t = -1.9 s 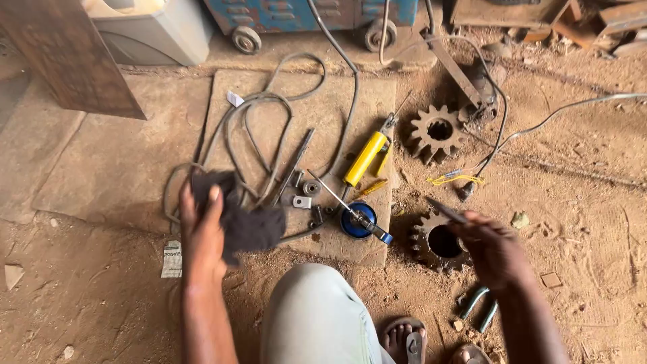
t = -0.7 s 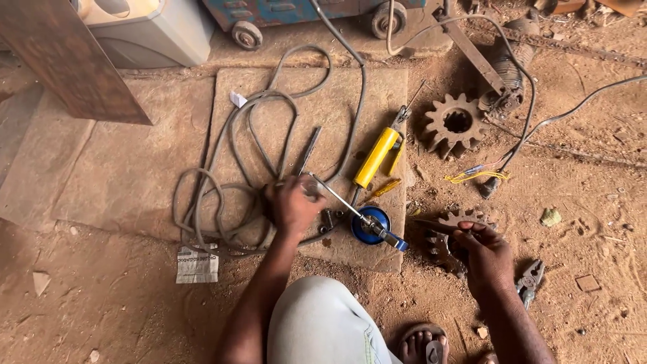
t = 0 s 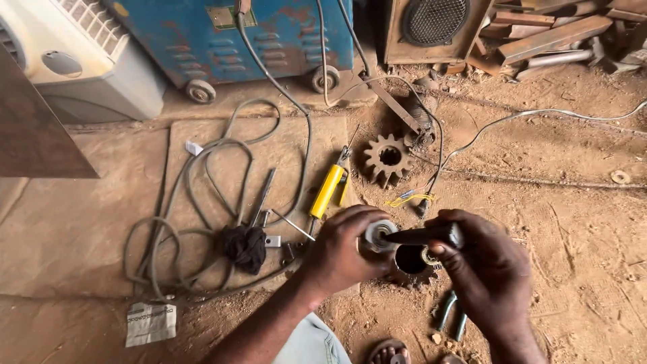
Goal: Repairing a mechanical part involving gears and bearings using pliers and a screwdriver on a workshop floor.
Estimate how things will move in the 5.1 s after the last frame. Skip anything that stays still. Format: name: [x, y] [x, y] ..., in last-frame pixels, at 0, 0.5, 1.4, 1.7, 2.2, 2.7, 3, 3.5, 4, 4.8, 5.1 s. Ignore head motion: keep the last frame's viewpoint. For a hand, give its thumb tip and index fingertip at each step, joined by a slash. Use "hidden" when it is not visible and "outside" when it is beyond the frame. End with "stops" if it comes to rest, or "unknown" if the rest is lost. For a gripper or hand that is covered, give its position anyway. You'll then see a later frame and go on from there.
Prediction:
dark metal punch: [421, 237] [414, 212] [405, 224] [402, 229] [405, 236] [405, 237] [404, 237] [404, 239] [401, 242] [455, 255] [437, 262]
round metal roller with bearing: [380, 236] [403, 219] [397, 228] [403, 239] [403, 244] [401, 246] [401, 245] [400, 246] [397, 249] [412, 252] [421, 253]
green-handled pliers: [452, 311] [452, 311] [452, 311] [452, 311] [467, 297] [454, 266] [440, 236] [454, 248] [441, 247] [499, 304] [499, 304]
left hand: [393, 260]/[386, 219] [413, 232]/[407, 212] [399, 235]/[413, 212] [404, 239]/[407, 224] [406, 243]/[408, 234] [405, 252]/[405, 239] [406, 251]/[404, 241] [405, 249]/[406, 241] [403, 254]/[397, 240] [452, 273]/[467, 225] [429, 224]/[429, 251]
right hand: [439, 246]/[449, 214] [412, 209]/[408, 195] [406, 231]/[400, 217] [472, 285]/[490, 282] [452, 316]/[460, 323] [459, 300]/[472, 283] [458, 259]/[466, 233] [457, 272]/[463, 243] [461, 281]/[466, 267] [463, 284]/[464, 247] [449, 292]/[459, 268]

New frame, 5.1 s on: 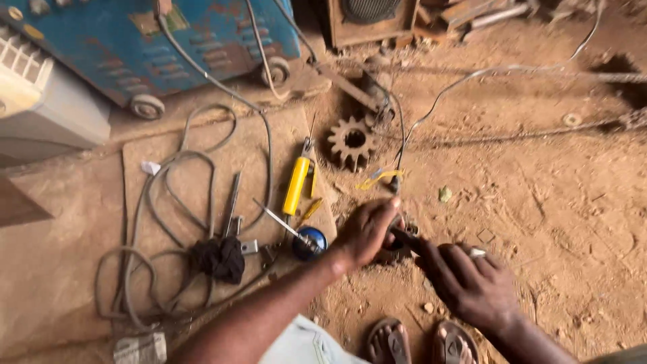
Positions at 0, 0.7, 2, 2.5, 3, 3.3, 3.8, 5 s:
dark metal punch: [406, 239] [413, 255] [423, 252] [435, 257] [434, 248] [428, 261] [410, 292] [401, 298]
round metal roller with bearing: [391, 233] [406, 243] [401, 244] [403, 243] [396, 228] [391, 228] [368, 206] [282, 209]
left hand: [392, 202]/[399, 228] [411, 229]/[408, 236] [399, 212]/[410, 238] [401, 212]/[412, 240] [387, 209]/[407, 225] [384, 204]/[406, 223] [384, 218]/[384, 208] [270, 193]/[288, 198]
right hand: [425, 265]/[427, 240] [398, 270]/[397, 260] [428, 279]/[419, 246] [425, 269]/[427, 249] [447, 254]/[437, 248] [430, 273]/[426, 264] [424, 296]/[419, 297] [332, 208]/[332, 208]

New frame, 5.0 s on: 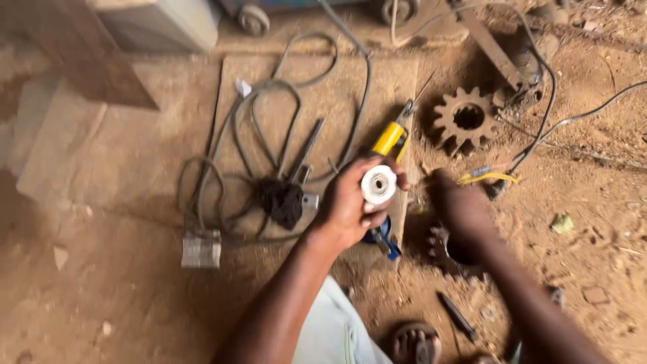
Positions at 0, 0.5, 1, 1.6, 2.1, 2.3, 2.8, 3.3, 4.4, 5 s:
round metal roller with bearing: [378, 184] [499, 258] [504, 265] [500, 260] [490, 265] [494, 266] [498, 263] [490, 255] [478, 234] [462, 224]
small yellow screwdriver: hidden [514, 287] [527, 286] [534, 295] [525, 300] [507, 299] [515, 292] [506, 285] [534, 246] [546, 245]
left hand: [370, 162]/[389, 174] [492, 224]/[513, 249] [496, 234]/[520, 261] [491, 231]/[513, 257] [482, 237]/[500, 264] [489, 241]/[503, 270] [489, 241]/[500, 266] [467, 223]/[488, 241] [465, 200]/[472, 211] [463, 223]/[450, 210]
right hand: [430, 189]/[429, 187] [516, 316]/[518, 286] [528, 330]/[531, 295] [544, 347]/[529, 300] [554, 358]/[526, 319] [548, 361]/[517, 319] [511, 336]/[490, 286] [511, 327]/[494, 284] [524, 258]/[529, 232] [538, 248]/[555, 242]

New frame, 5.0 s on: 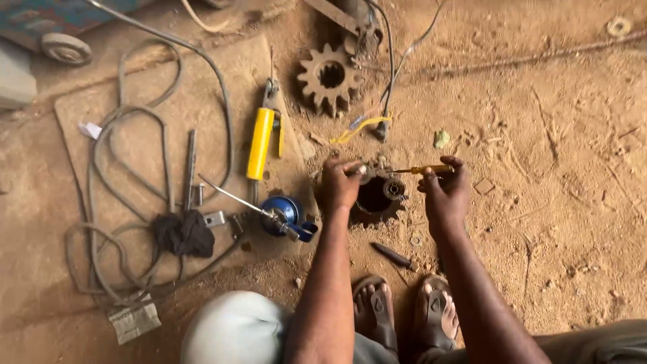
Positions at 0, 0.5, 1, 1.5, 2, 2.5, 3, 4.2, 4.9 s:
green-handled pliers: [457, 223] [457, 223] [460, 219] [459, 219] [457, 181] [473, 178] [461, 178] [445, 170] [437, 171]
small yellow screwdriver: [429, 170] [416, 171] [347, 132] [356, 140] [367, 143] [364, 145] [361, 140] [423, 155] [421, 151]
left hand: [363, 169]/[348, 159] [404, 176]/[410, 168] [357, 136]/[356, 127] [368, 146]/[363, 136] [378, 151]/[370, 136] [376, 151]/[370, 143] [376, 145]/[375, 144] [441, 164]/[442, 169] [436, 156]/[437, 168]
right hand: [429, 170]/[441, 159] [410, 181]/[425, 156] [450, 232]/[476, 230] [450, 231]/[471, 225] [452, 201]/[472, 182] [467, 177]/[458, 176] [451, 187]/[446, 170] [459, 183]/[459, 177] [456, 185]/[456, 176]

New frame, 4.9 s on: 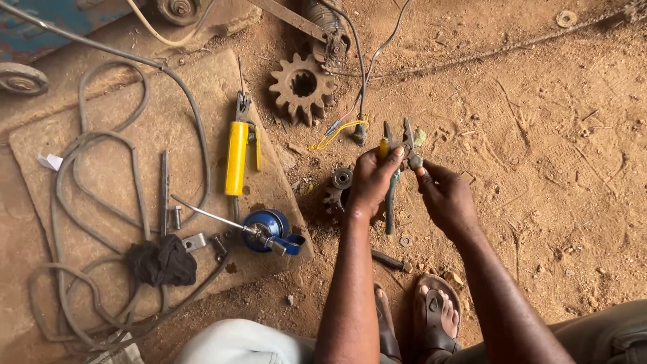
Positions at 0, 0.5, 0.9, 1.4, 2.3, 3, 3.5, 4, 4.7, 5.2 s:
dark metal punch: [390, 262] [390, 262] [390, 262] [390, 262] [390, 262] [390, 262] [385, 262] [394, 224] [336, 173] [324, 175]
green-handled pliers: [400, 165] [410, 155] [405, 159] [392, 159] [396, 145] [407, 151] [354, 151] [353, 167] [345, 185] [349, 178]
small yellow screwdriver: [384, 149] [385, 150] [383, 148] [378, 150] [371, 153] [386, 151] [325, 140] [324, 162] [317, 188] [320, 182]
left hand: [399, 152]/[401, 164] [406, 161]/[410, 154] [405, 152]/[410, 159] [377, 169]/[380, 171] [387, 158]/[388, 157] [408, 154]/[410, 156] [336, 133]/[345, 141] [340, 156]/[345, 166] [326, 181]/[336, 190] [328, 179]/[340, 190]
right hand: [422, 178]/[421, 170] [428, 171]/[424, 164] [422, 173]/[418, 168] [399, 196]/[398, 191] [402, 157]/[401, 160] [418, 172]/[417, 158] [385, 258]/[389, 248] [399, 231]/[406, 226] [356, 166]/[355, 155] [327, 152]/[333, 152]

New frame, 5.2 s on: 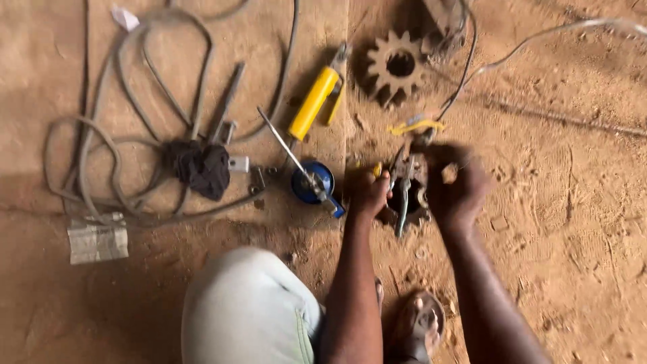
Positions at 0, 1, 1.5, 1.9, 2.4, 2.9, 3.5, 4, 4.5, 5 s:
dark metal punch: [437, 167] [497, 217] [522, 237] [522, 237] [522, 237] hidden hidden hidden hidden hidden
green-handled pliers: [405, 179] [499, 188] [482, 203] [488, 205] [476, 183] [479, 165] [491, 166] [478, 170] [486, 222] [486, 222]
small yellow screwdriver: [376, 171] [456, 160] [434, 129] [432, 148] [432, 151] [430, 151] [433, 157] [430, 158] [442, 163] [478, 165]
left hand: [386, 171]/[390, 186] [471, 165]/[457, 187] [438, 148]/[436, 138] [441, 161]/[439, 154] [438, 159]/[436, 154] [434, 164]/[432, 154] [432, 163]/[434, 158] [430, 166]/[429, 161] [446, 170]/[445, 163] [398, 173]/[404, 151]
right hand: [427, 148]/[432, 150] [467, 206]/[456, 200] [454, 227]/[464, 213] [457, 226]/[463, 209] [465, 214]/[481, 184] [469, 193]/[488, 168] [471, 204]/[498, 174] [470, 208]/[479, 183] [486, 183]/[508, 161] [494, 183]/[485, 175]

